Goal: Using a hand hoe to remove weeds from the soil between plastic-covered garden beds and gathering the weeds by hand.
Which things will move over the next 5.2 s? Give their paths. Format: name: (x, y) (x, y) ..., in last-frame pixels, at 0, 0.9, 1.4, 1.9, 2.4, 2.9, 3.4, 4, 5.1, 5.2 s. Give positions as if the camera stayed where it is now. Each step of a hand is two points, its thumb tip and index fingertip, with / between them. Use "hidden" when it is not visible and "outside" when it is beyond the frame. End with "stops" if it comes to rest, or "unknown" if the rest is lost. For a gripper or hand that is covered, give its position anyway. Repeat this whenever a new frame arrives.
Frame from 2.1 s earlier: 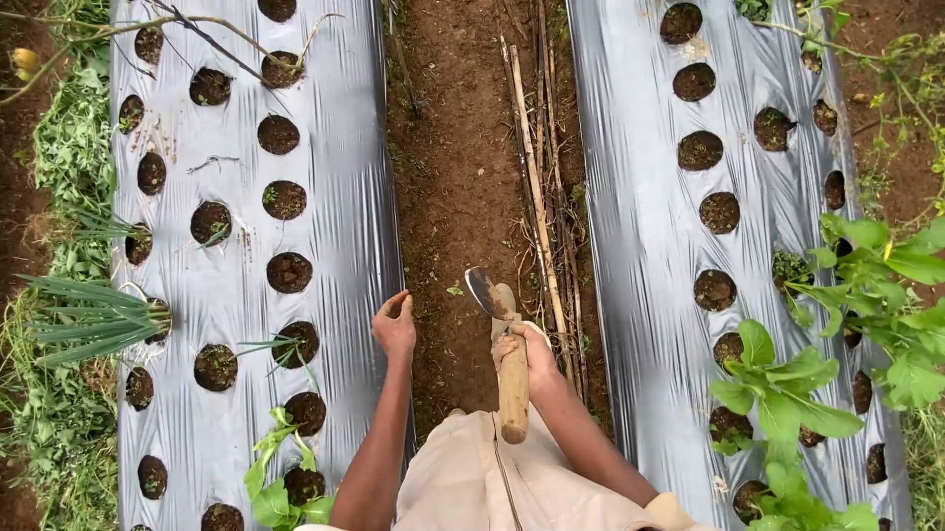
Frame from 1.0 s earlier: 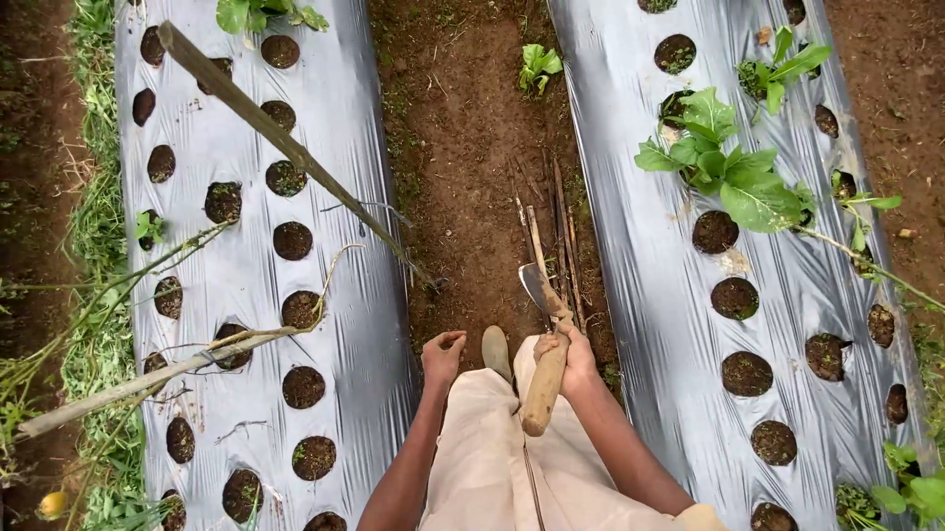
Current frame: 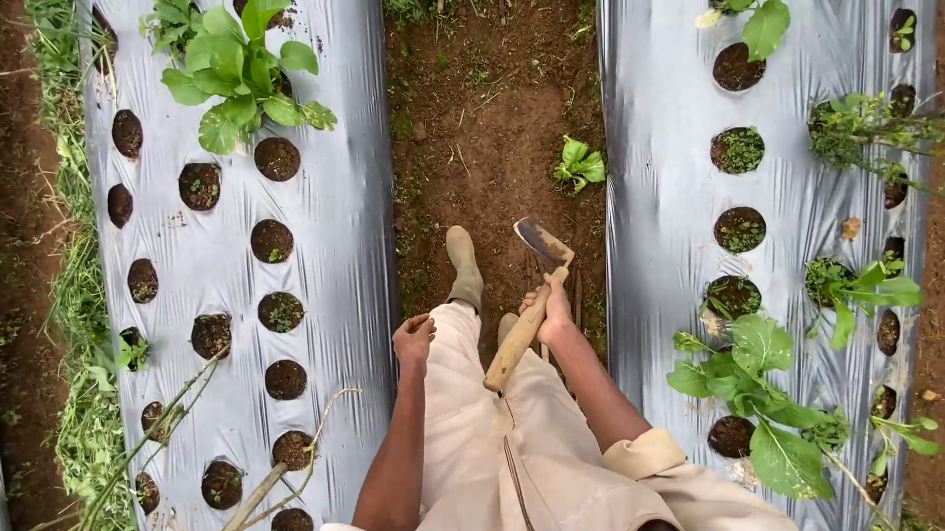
hand hoe with wooden handle: (539, 305) (484, 188) (483, 146) (490, 138) (477, 106) (475, 140) (469, 127) (487, 124) (485, 72) (496, 64)
left hand: (432, 322)/(427, 317) (472, 140)/(468, 141) (490, 118)/(484, 118) (457, 85)/(458, 85) (439, 58)/(443, 59) (435, 50)/(438, 48) (435, 47)/(438, 45) (452, 43)/(457, 42) (459, 39)/(458, 37) (470, 36)/(467, 32)
right hand: (541, 276)/(538, 290) (473, 174)/(476, 186) (482, 126)/(484, 136) (483, 135)/(482, 143) (471, 101)/(470, 108) (469, 136)/(468, 143) (462, 122)/(461, 130) (482, 115)/(481, 125) (481, 67)/(478, 74) (491, 59)/(487, 65)

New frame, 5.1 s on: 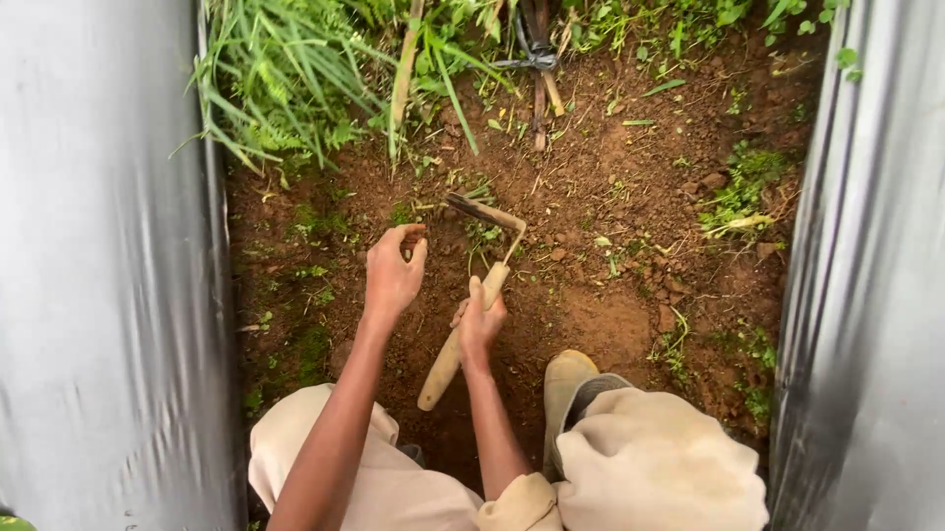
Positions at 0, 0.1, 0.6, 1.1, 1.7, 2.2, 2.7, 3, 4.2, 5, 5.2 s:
hand hoe with wooden handle: (484, 292) (512, 279) (578, 282) (486, 293) (483, 295) (627, 225) (674, 229) (694, 219) (631, 158) (640, 155) (621, 132)
left hand: (420, 241)/(420, 228) (449, 227)/(445, 210) (490, 239)/(502, 221) (397, 220)/(414, 199) (382, 244)/(412, 238) (592, 130)/(598, 37) (693, 130)/(692, 126) (633, 83)/(643, 75) (716, 47)/(717, 44) (672, 38)/outside (671, 54)/(687, 45)
right hand: (475, 281)/(469, 296) (502, 265)/(489, 279) (582, 261)/(561, 271) (482, 277)/(471, 288) (475, 284)/(469, 289) (612, 225)/(606, 228) (652, 223)/(648, 233) (670, 210)/(667, 214) (628, 133)/(616, 138) (642, 131)/(630, 138) (607, 113)/(601, 125)

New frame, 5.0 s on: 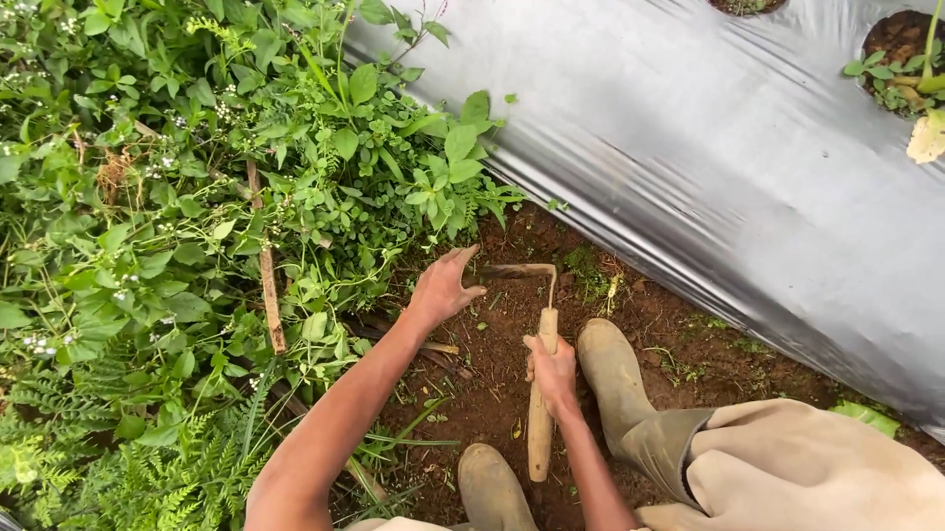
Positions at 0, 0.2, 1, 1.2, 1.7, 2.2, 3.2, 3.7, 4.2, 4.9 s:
hand hoe with wooden handle: (545, 350) (522, 354) (538, 347) (538, 345) (540, 343) (520, 352) (538, 348) (509, 331) (506, 301) (500, 262)
left hand: (484, 294)/(477, 250) (496, 303)/(493, 287) (480, 294)/(473, 302) (475, 294)/(469, 290) (489, 282)/(473, 263) (492, 294)/(483, 290) (467, 299)/(469, 295) (448, 304)/(484, 273) (481, 209)/(486, 172) (444, 219)/(447, 216)
right hand: (528, 338)/(529, 348) (502, 354)/(509, 365) (519, 343)/(522, 360) (519, 342)/(524, 360) (522, 338)/(526, 352) (500, 350)/(504, 360) (522, 337)/(525, 341) (497, 328)/(501, 334) (485, 294)/(489, 296) (479, 260)/(485, 267)

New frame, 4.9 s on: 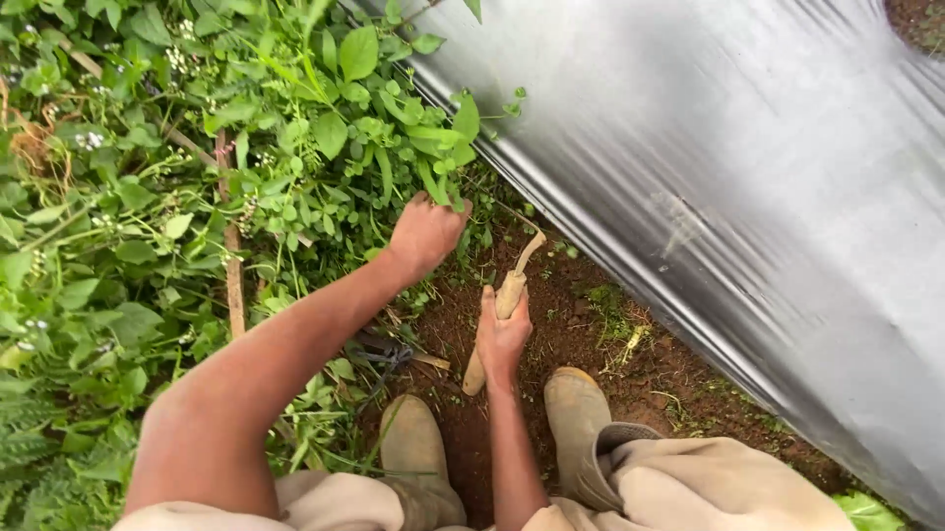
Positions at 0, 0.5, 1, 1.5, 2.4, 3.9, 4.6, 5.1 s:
hand hoe with wooden handle: (506, 296) (516, 301) (515, 277) (518, 287) (519, 286) (506, 293) (501, 294) (509, 312)
left hand: (448, 232)/(453, 226) (439, 226)/(437, 228) (442, 232)/(441, 236) (462, 239)/(500, 214) (453, 242)/(470, 223) (432, 247)/(458, 231) (427, 252)/(456, 238) (442, 246)/(455, 238)
right hand: (482, 291)/(488, 297) (497, 296)/(501, 302) (493, 267)/(498, 282) (499, 285)/(502, 298) (500, 284)/(500, 292) (485, 288)/(490, 297) (478, 292)/(482, 298) (490, 302)/(491, 311)

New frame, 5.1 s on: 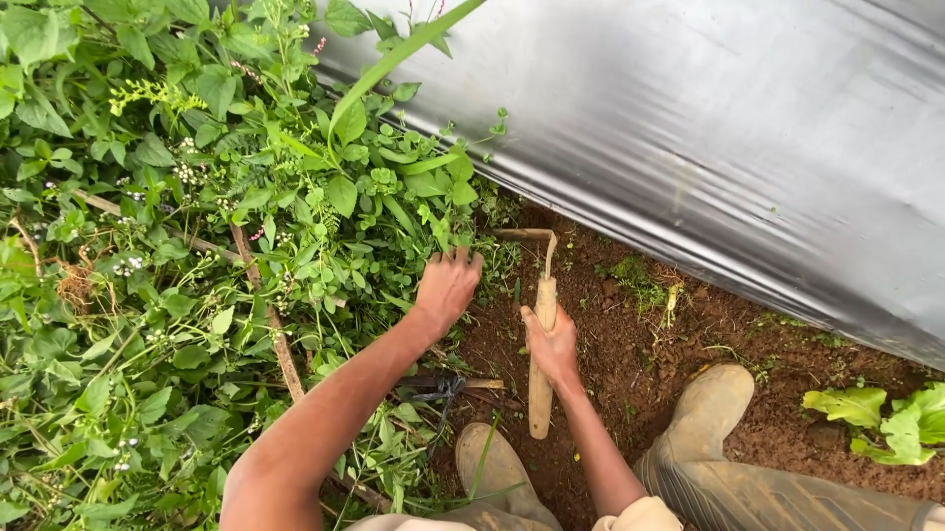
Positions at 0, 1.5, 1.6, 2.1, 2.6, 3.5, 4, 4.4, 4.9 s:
hand hoe with wooden handle: (545, 313) (545, 286) (544, 284) (533, 287) (531, 289) (533, 291) (536, 292) (539, 289) (545, 306)
left hand: (463, 271)/(473, 260) (491, 233)/(491, 223) (491, 234)/(489, 223) (485, 242)/(482, 231) (486, 250)/(481, 229) (486, 252)/(481, 228) (480, 249)/(472, 239) (479, 255)/(483, 240) (482, 263)/(477, 247)
right hand: (524, 309)/(527, 318) (533, 291)/(538, 291) (530, 293)/(535, 293) (528, 299)/(542, 288) (524, 302)/(545, 286) (524, 304)/(540, 293) (521, 297)/(528, 296) (523, 291)/(526, 295) (527, 306)/(529, 310)

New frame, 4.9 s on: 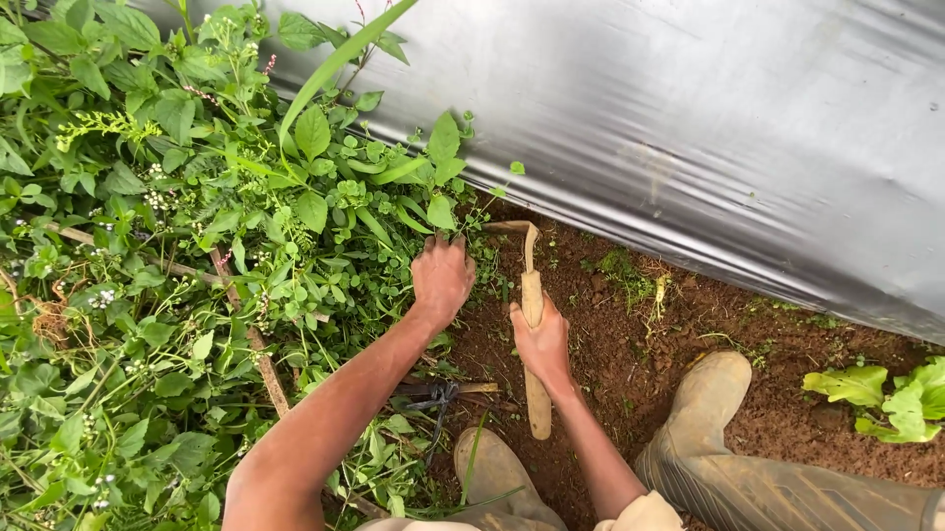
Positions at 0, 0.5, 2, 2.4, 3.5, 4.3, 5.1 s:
hand hoe with wooden handle: (532, 307) (543, 302) (539, 309) (551, 305) (524, 301) (536, 314) (534, 310)
left hand: (465, 267)/(460, 251) (467, 267)/(462, 242) (461, 255)/(483, 230) (456, 248)/(471, 233) (437, 283)/(458, 267) (433, 291)/(448, 284) (442, 293)/(459, 273)
right hand: (513, 308)/(516, 312) (523, 307)/(527, 310) (518, 313)/(524, 320) (531, 308)/(535, 316) (503, 299)/(503, 307) (515, 315)/(518, 324) (514, 312)/(517, 322)

